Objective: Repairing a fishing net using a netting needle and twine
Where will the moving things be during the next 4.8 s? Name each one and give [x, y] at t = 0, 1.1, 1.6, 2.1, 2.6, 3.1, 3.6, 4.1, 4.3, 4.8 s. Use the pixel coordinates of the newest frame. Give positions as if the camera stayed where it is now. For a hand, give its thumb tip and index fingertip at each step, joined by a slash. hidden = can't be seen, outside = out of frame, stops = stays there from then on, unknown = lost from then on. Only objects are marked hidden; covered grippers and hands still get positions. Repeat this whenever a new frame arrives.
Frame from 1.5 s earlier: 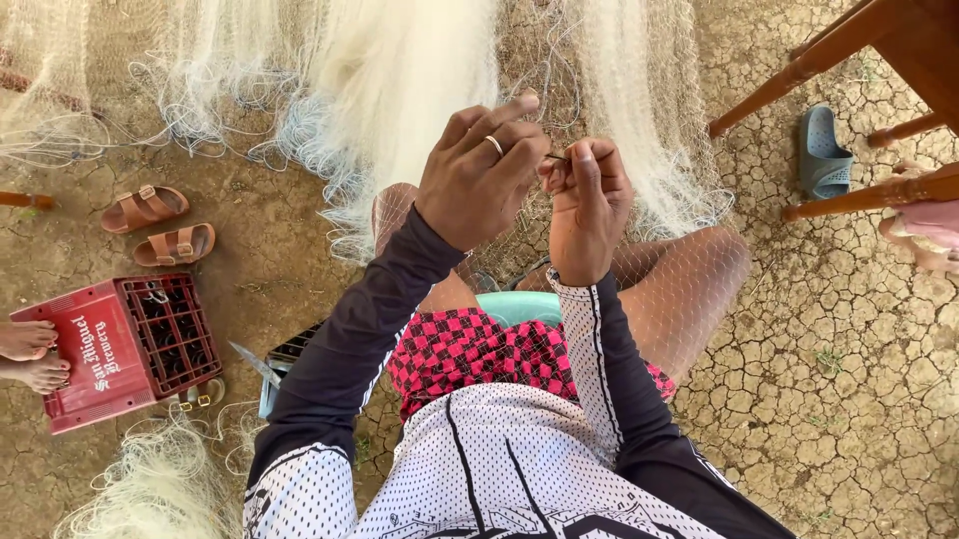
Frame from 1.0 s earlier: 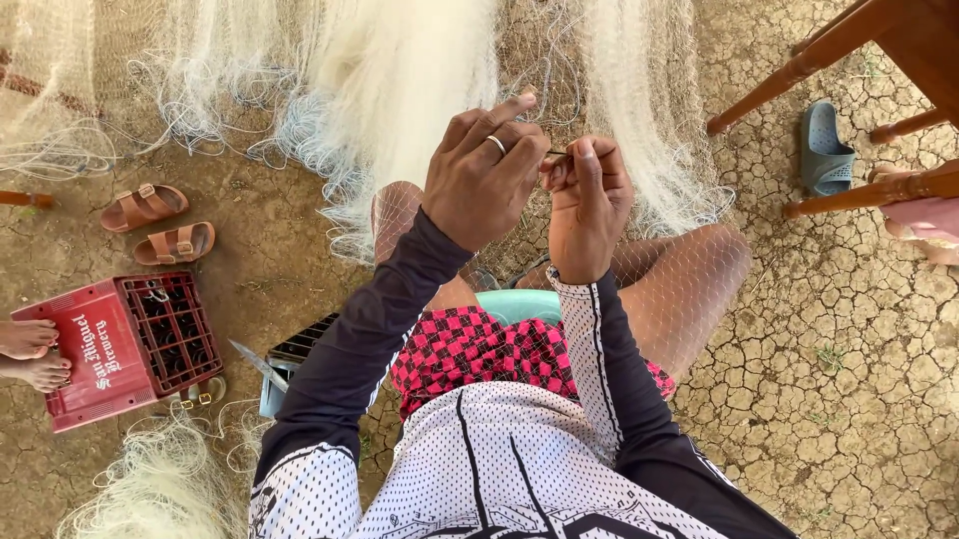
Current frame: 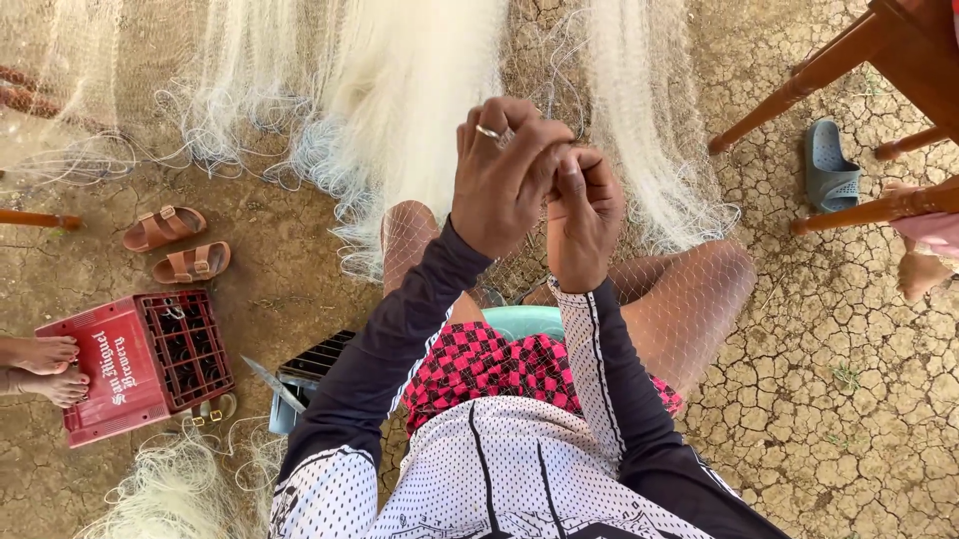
thin dark netting needle: [514, 139] [470, 136] [491, 242] [533, 279] [572, 313] [608, 344] [573, 259] [545, 191] [545, 190] [636, 372]
white nylon fishing net: [530, 180] [521, 185] [514, 186] [511, 184] [509, 191] [508, 192] [522, 193] [529, 186] [524, 187] [509, 185]
left hand: [559, 144]/[562, 136] [468, 107]/[473, 104] [487, 244]/[503, 233] [502, 320]/[518, 314] [555, 368]/[568, 363] [609, 358]/[620, 351] [496, 232]/[515, 216] [539, 196]/[546, 178] [574, 196]/[578, 199] [655, 380]/[670, 385]
right hand: [571, 163]/[561, 164] [570, 153]/[565, 165] [553, 149]/[550, 157] [558, 145]/[557, 152] [575, 172]/[547, 179] [582, 185]/[532, 179] [606, 190]/[557, 172] [607, 204]/[558, 181] [611, 203]/[558, 176] [618, 196]/[556, 176]

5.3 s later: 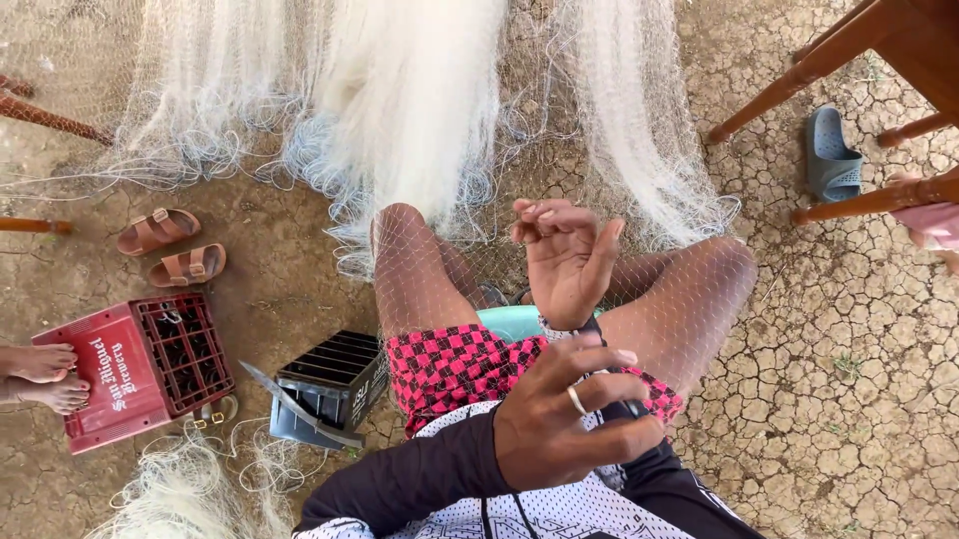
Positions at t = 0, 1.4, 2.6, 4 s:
thin dark netting needle: [632, 407] [555, 399] [577, 408] [625, 295]
white nylon fishing net: [517, 210] [514, 207] [527, 213] [561, 210]
left hand: [633, 414]/[657, 426] [564, 408]/[584, 411] [575, 400]/[597, 408] [647, 292]/[638, 310]
right hand: [617, 228]/[550, 232] [619, 221]/[567, 227] [575, 248]/[502, 238] [574, 251]/[529, 238]

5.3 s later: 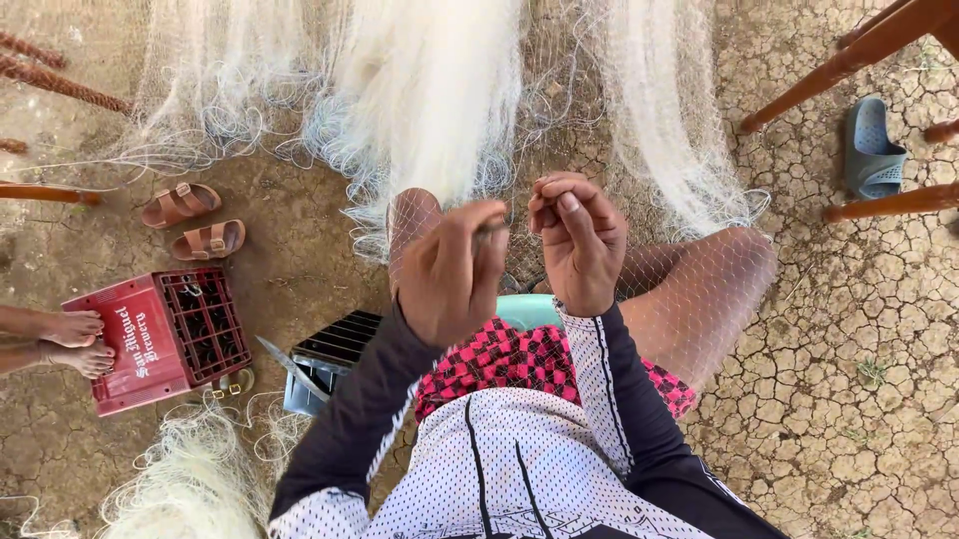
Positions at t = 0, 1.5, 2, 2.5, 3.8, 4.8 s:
thin dark netting needle: [494, 225] [683, 335] [649, 361] [631, 374] [650, 376] [633, 379]
white nylon fishing net: [532, 195] [535, 200] [520, 200] [505, 202] stops
left hand: [496, 236]/[517, 222] [691, 326]/[684, 347] [657, 358]/[665, 374] [631, 373]/[640, 385] [649, 371]/[668, 383] [637, 378]/[652, 391]
right hand: [567, 200]/[547, 194] [571, 210]/[543, 200] [587, 221]/[577, 204] [604, 219]/[586, 213] [609, 231]/[586, 232] [597, 239]/[581, 226]

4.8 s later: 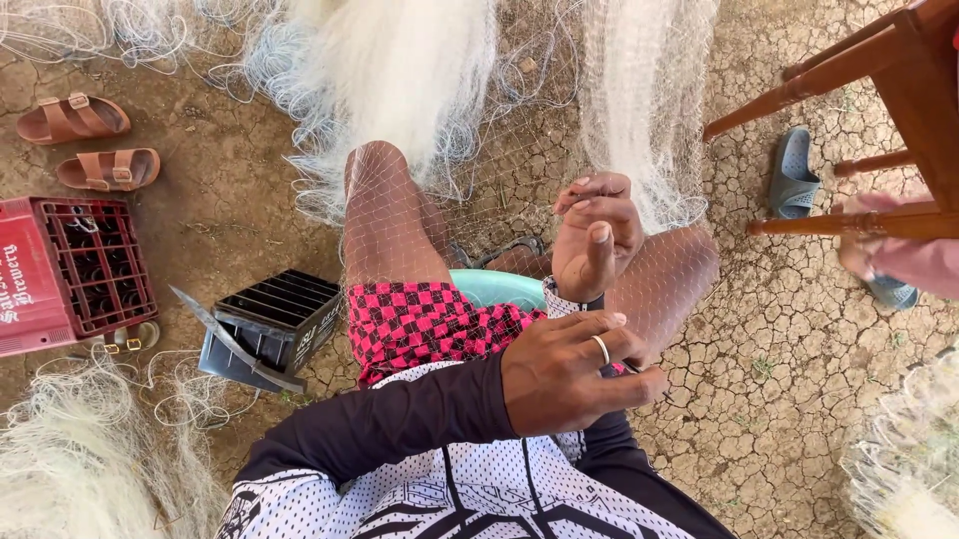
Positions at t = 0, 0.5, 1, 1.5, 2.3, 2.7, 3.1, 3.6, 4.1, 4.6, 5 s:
thin dark netting needle: [635, 370] [624, 370] [618, 366] [602, 357] [569, 174] [605, 171] [608, 172] [639, 191] [533, 237] [570, 201] [588, 185]
white nylon fishing net: [517, 180] [514, 179] [515, 180] [520, 179] [532, 175] [538, 179] [545, 177] [555, 177] [543, 177] stops
left hand: [640, 369]/[652, 383] [633, 366]/[642, 380] [627, 366]/[639, 375] [610, 353]/[625, 366] [584, 181]/[593, 183] [587, 168]/[591, 170] [601, 185]/[623, 171] [631, 191]/[653, 176] [533, 245]/[550, 232] [597, 355]/[601, 358] [566, 179]/[581, 176]
right hand: [602, 229]/[585, 213] [603, 220]/[581, 217] [607, 219]/[586, 217] [615, 219]/[589, 212] [635, 176]/[608, 195] [629, 176]/[604, 198] [614, 176]/[590, 211] [612, 182]/[575, 195] [608, 174]/[577, 194] [592, 206]/[568, 202] [627, 174]/[589, 205]

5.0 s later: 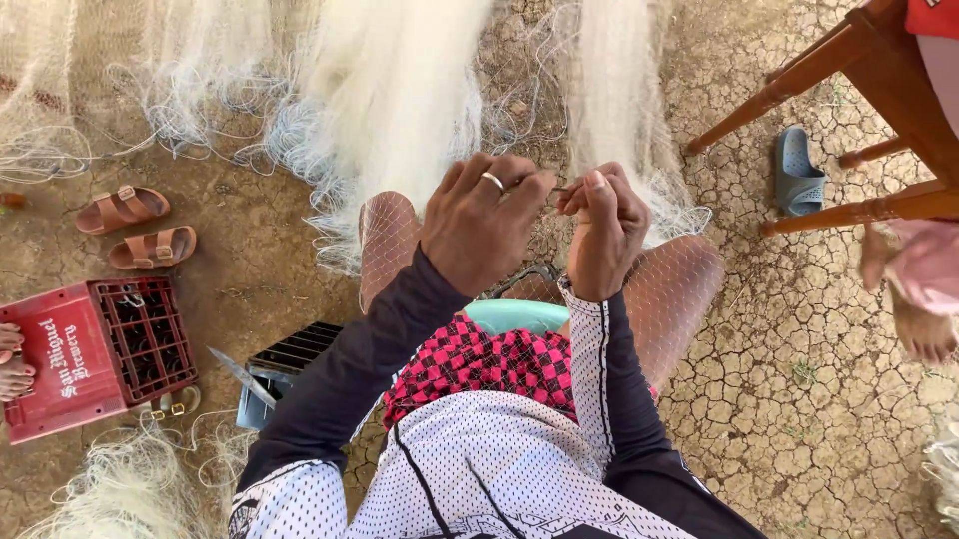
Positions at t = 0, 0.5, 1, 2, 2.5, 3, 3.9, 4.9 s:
thin dark netting needle: [557, 189] [557, 177] [546, 175] [488, 179] [472, 158] [499, 117] hidden hidden
left hand: [537, 186]/[549, 182] [546, 181]/[557, 176] [585, 188]/[593, 188] [490, 184]/[489, 168] [468, 172]/[473, 169] [511, 152]/[538, 134] [568, 167]/[599, 165] [603, 365]/[615, 363]
right hand: [596, 175]/[568, 210] [598, 173]/[570, 208] [585, 170]/[571, 208] [585, 171]/[575, 209] [590, 168]/[576, 202] [578, 169]/[559, 204] [592, 176]/[567, 199] [605, 230]/[564, 229]

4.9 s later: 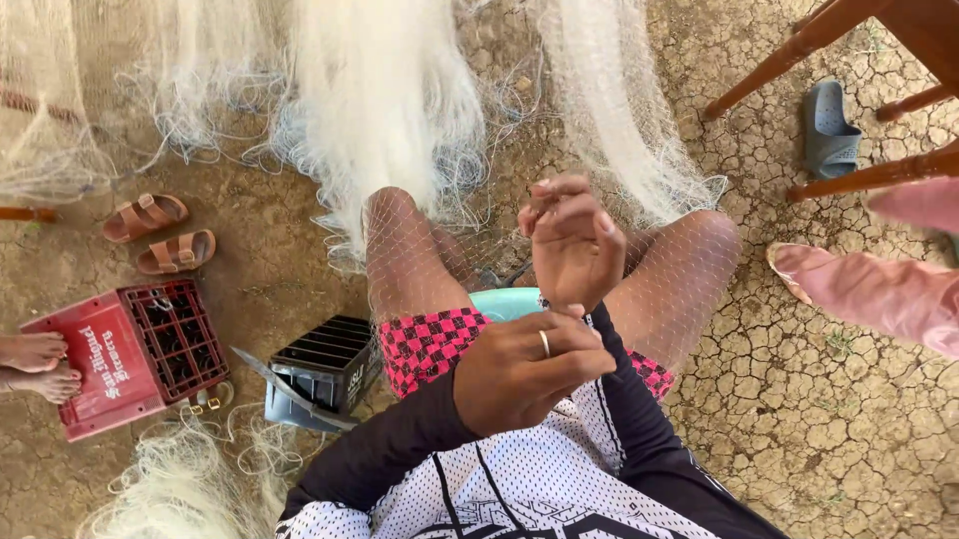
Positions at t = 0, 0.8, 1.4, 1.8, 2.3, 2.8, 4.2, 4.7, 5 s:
thin dark netting needle: hidden hidden hidden hidden [531, 191] [603, 313] [656, 404] [538, 181] [561, 187]
white nylon fishing net: [506, 192] [458, 189] [506, 199] [521, 203] [535, 185] [515, 189] [497, 191] [518, 189] [528, 191]
left hand: [596, 371]/[610, 367] [577, 354]/[585, 355] [408, 344]/[405, 316] [387, 228]/[401, 214] [550, 186]/[554, 188] [636, 318]/[641, 305] [647, 402]/[669, 398] [526, 184]/[534, 178] [557, 191]/[575, 174]
right hand: [599, 222]/[555, 225] [576, 213]/[561, 172] [507, 221]/[481, 234] [515, 216]/[486, 225] [521, 213]/[503, 206] [530, 205]/[539, 168] [566, 213]/[541, 197] [565, 192]/[547, 194] [560, 200]/[549, 193]

